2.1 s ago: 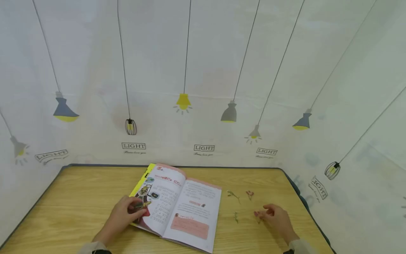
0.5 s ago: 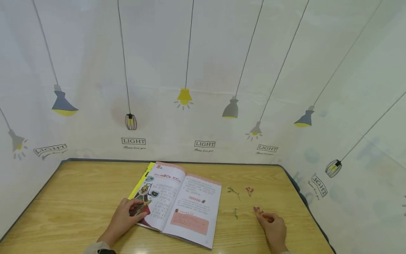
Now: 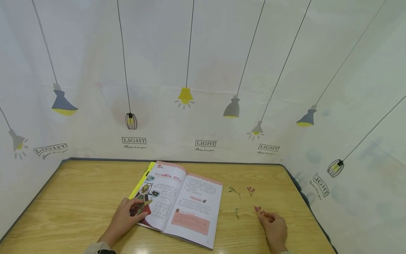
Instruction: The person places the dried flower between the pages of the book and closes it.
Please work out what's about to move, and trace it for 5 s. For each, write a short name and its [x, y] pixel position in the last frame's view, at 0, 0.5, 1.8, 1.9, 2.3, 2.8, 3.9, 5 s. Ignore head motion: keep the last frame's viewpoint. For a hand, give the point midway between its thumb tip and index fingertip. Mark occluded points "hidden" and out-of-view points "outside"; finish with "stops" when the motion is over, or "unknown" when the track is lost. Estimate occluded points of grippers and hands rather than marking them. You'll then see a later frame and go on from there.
pink dried flower: [258, 210] [259, 209] [256, 212] [256, 212] [256, 211] [256, 211] [233, 198] [206, 193]
right hand: [261, 211] [259, 210] [259, 211] [258, 211] [258, 211] [259, 210] [236, 198] [210, 193]

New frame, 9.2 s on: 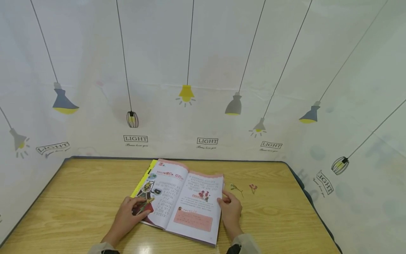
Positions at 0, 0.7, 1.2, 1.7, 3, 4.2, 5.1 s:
pink dried flower: [204, 195] [204, 195] [204, 195] [204, 191] [190, 188] hidden hidden
left hand: [153, 201] [152, 201] [153, 201] [152, 200] [152, 201] [151, 199] [167, 179]
right hand: [220, 191] [220, 193] [220, 190] [221, 185] [212, 173] [191, 161] [179, 158]

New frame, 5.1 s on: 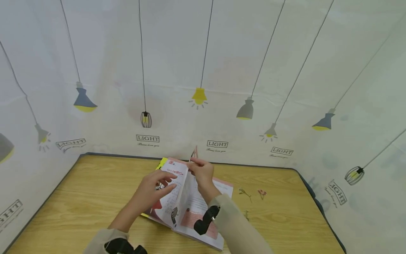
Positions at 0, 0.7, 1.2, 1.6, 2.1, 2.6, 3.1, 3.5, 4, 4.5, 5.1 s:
left hand: [178, 179] [180, 186] [171, 184] [164, 184] [154, 190] [152, 194] [152, 196] stops
right hand: [190, 159] [186, 159] [187, 158] [202, 164] [221, 171] [243, 182] [250, 199] [250, 208] [247, 211] stops

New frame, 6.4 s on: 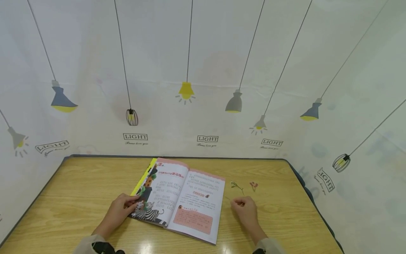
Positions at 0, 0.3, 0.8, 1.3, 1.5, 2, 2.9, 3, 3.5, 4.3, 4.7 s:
small green dried flower sprig: [228, 198] [222, 196] [214, 192] [210, 188] [209, 188] [203, 193] stops
right hand: [231, 198] [227, 197] [218, 193] [214, 189] [213, 189] [206, 193] [217, 192] [219, 192] [220, 192] [220, 188] [220, 187]

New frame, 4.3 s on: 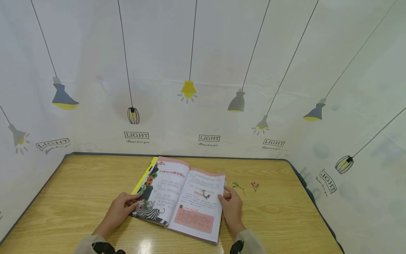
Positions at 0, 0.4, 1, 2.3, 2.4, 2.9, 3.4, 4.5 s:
small green dried flower sprig: [204, 193] [204, 193] [204, 193] [203, 187] [202, 187] [194, 186] hidden hidden
left hand: [143, 195] [143, 195] [143, 195] [143, 195] [143, 195] [143, 195] [143, 195] [154, 178]
right hand: [221, 188] [221, 187] [220, 188] [221, 178] [220, 177] [216, 171] [207, 165] [185, 154]

